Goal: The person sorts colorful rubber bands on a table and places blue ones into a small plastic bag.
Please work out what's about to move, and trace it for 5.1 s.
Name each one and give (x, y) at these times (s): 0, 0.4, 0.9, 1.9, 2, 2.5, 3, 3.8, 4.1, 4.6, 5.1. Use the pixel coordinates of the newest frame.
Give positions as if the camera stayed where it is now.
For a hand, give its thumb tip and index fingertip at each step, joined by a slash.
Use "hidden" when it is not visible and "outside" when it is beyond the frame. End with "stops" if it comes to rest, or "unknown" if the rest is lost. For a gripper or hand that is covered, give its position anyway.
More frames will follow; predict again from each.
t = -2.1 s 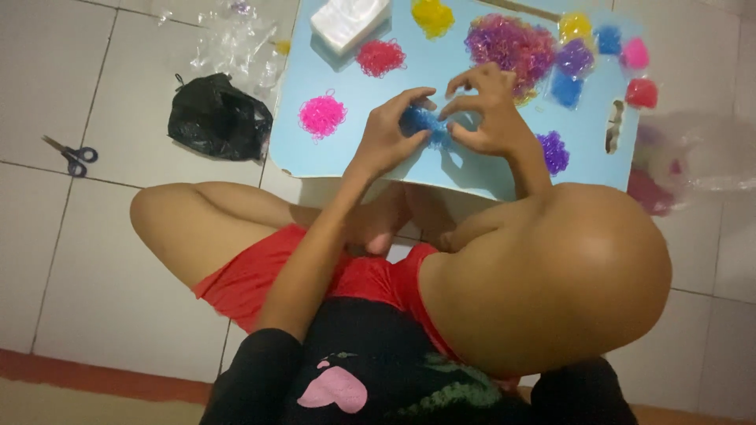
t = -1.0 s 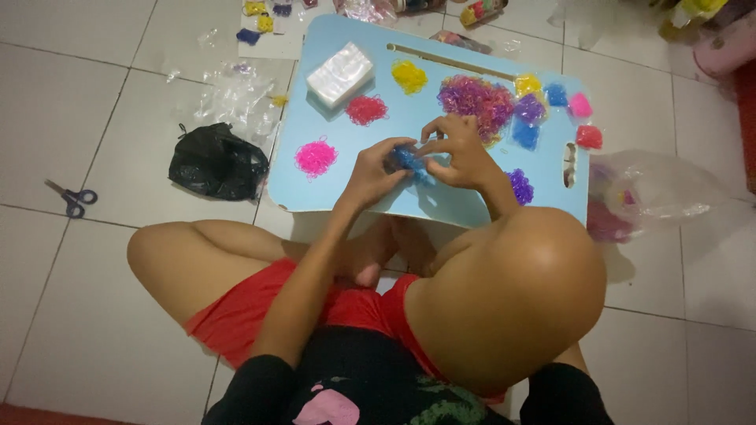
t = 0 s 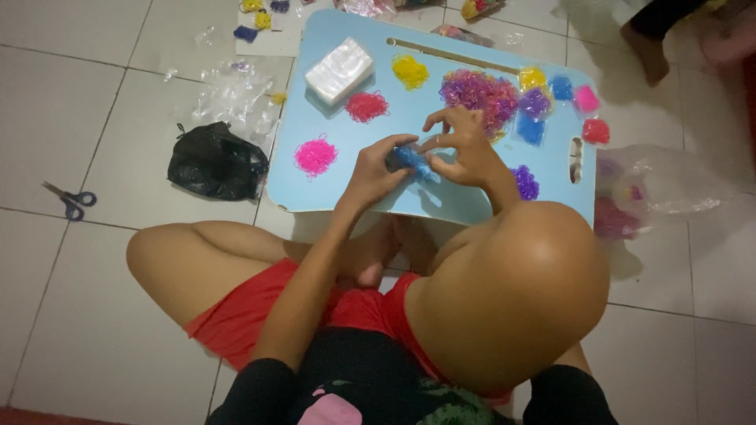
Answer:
small clear plastic bag of blue rubber bands: (404, 156) (405, 157) (405, 157) (407, 158) (406, 157) (406, 157) (405, 158) (390, 140) (393, 142) (394, 145) (404, 157)
left hand: (412, 171)/(417, 136) (412, 169)/(417, 136) (414, 171)/(416, 142) (416, 172)/(418, 145) (416, 173)/(419, 145) (417, 170)/(419, 145) (415, 170)/(418, 142) (406, 146)/(397, 124) (407, 148)/(400, 126) (411, 154)/(402, 128) (416, 168)/(415, 138)
right hand: (426, 156)/(425, 156) (425, 159)/(427, 163) (428, 154)/(433, 157) (427, 158)/(429, 165) (427, 156)/(429, 165) (428, 157)/(420, 160) (423, 152)/(415, 156) (434, 157)/(427, 150) (429, 161)/(428, 153) (432, 146)/(429, 139) (434, 134)/(436, 132)

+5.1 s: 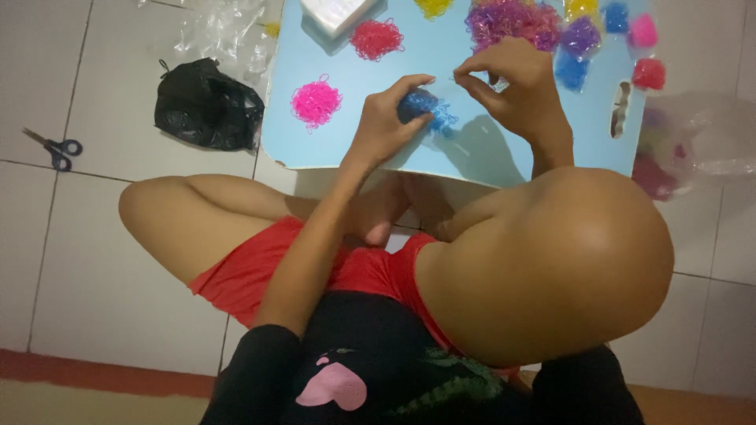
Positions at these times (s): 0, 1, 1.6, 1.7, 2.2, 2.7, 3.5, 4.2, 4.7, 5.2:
small clear plastic bag of blue rubber bands: (418, 104) (407, 88) (405, 88) (409, 90) (418, 104) (412, 96) (416, 99) (422, 116) stops
left hand: (432, 117)/(432, 80) (425, 94)/(418, 68) (421, 87)/(417, 65) (433, 103)/(418, 66) (428, 119)/(431, 77) (427, 112)/(421, 69) (425, 116)/(425, 72) (424, 132)/(443, 89) stops
right hand: (456, 75)/(459, 73) (465, 83)/(458, 77) (453, 98)/(449, 97) (456, 96)/(451, 95) (474, 77)/(473, 79) (453, 99)/(453, 91) (464, 75)/(462, 75) (470, 99)/(457, 101) (458, 122)/(442, 116) (452, 124)/(439, 120)

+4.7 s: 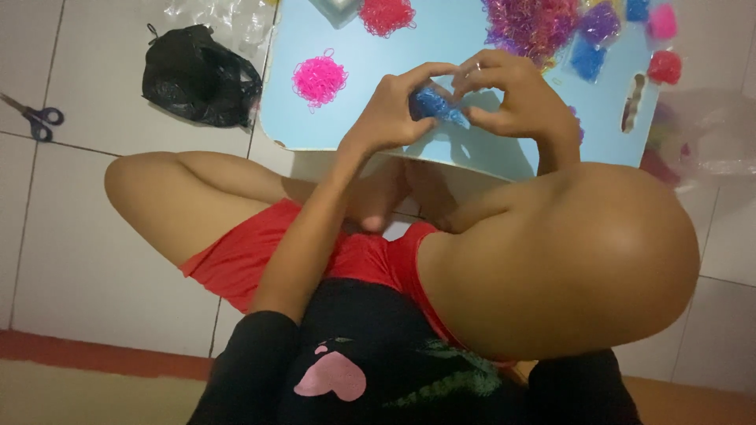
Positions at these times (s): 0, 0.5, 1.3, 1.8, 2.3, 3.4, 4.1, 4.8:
small clear plastic bag of blue rubber bands: (431, 102) (431, 99) (428, 100) (427, 102) (432, 95) (428, 96) (419, 78) (426, 92)
left hand: (433, 120)/(460, 72) (434, 119)/(458, 71) (432, 120)/(457, 71) (430, 119)/(457, 72) (451, 107)/(458, 69) (448, 109)/(456, 69) (442, 86)/(437, 49) (444, 109)/(450, 68)
right hand: (469, 109)/(453, 102) (463, 111)/(450, 106) (455, 114)/(445, 107) (456, 101)/(442, 108) (469, 86)/(447, 103) (459, 91)/(436, 100) (469, 85)/(462, 76) (500, 51)/(500, 53)

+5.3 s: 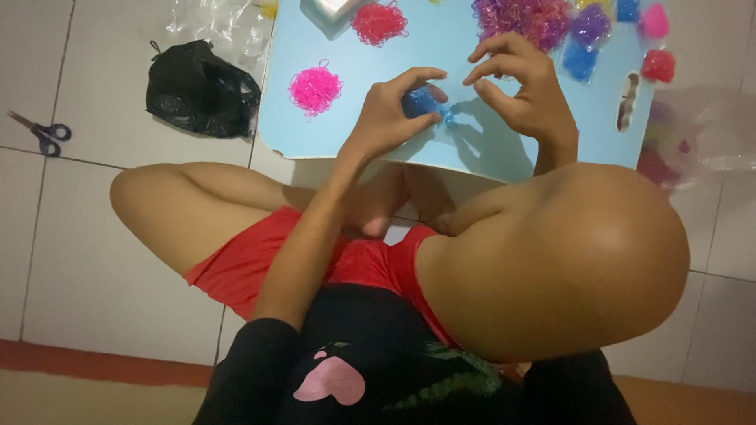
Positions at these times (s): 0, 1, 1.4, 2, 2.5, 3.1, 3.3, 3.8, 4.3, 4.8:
small clear plastic bag of blue rubber bands: (421, 103) (419, 102) (407, 88) (412, 93) (419, 102) (421, 103) (422, 103) (420, 105) (422, 105) (432, 106)
left hand: (440, 116)/(445, 77) (438, 115)/(442, 75) (437, 99)/(422, 49) (435, 105)/(429, 55) (432, 116)/(442, 71) (432, 118)/(441, 70) (430, 119)/(443, 70) (436, 118)/(446, 72) (435, 116)/(446, 72) (440, 121)/(454, 75)
right hand: (475, 78)/(467, 83) (462, 89)/(451, 88) (463, 109)/(453, 102) (464, 95)/(459, 90) (476, 69)/(480, 68) (477, 87)/(466, 83) (455, 107)/(440, 99) (443, 114)/(433, 108) (439, 108)/(430, 101) (500, 82)/(489, 74)

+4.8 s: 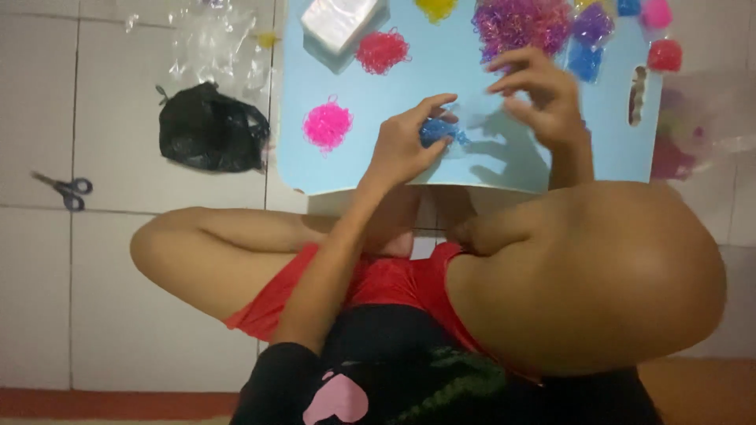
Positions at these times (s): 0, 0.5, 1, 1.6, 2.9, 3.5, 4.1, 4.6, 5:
small clear plastic bag of blue rubber bands: (437, 130) (434, 128) (423, 131) (425, 119) (420, 125) (423, 131) stops
left hand: (447, 142)/(454, 99) (443, 139)/(446, 98) (436, 138)/(436, 94) (448, 121)/(441, 78) (436, 129)/(433, 93) (440, 130)/(437, 97) (438, 132)/(437, 94) stops

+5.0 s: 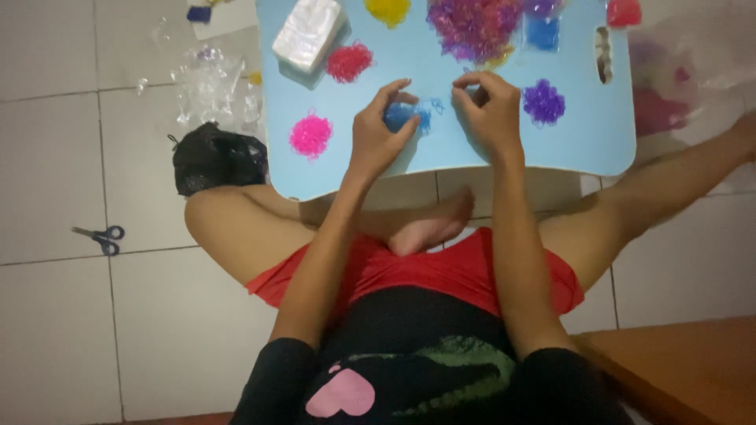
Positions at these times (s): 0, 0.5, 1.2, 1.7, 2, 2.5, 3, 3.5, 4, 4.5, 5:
small clear plastic bag of blue rubber bands: (400, 116) (387, 111) (409, 121) stops
left hand: (418, 120)/(408, 85) (407, 112)/(391, 73) (423, 136)/(416, 84) (429, 140)/(422, 89) (429, 142)/(426, 94) (429, 140)/(427, 94) (432, 140)/(427, 93) (430, 138)/(428, 107) (430, 136)/(430, 111) (429, 138)/(431, 110) (429, 134)/(424, 103)
right hand: (456, 95)/(453, 90) (446, 99)/(443, 96) (464, 79)/(466, 80) (453, 106)/(445, 101) (432, 134)/(423, 128) (427, 134)/(418, 128) (426, 127)/(420, 131) (423, 132)/(418, 128) (421, 125)/(418, 120) (427, 127)/(426, 128) (470, 102)/(437, 98)

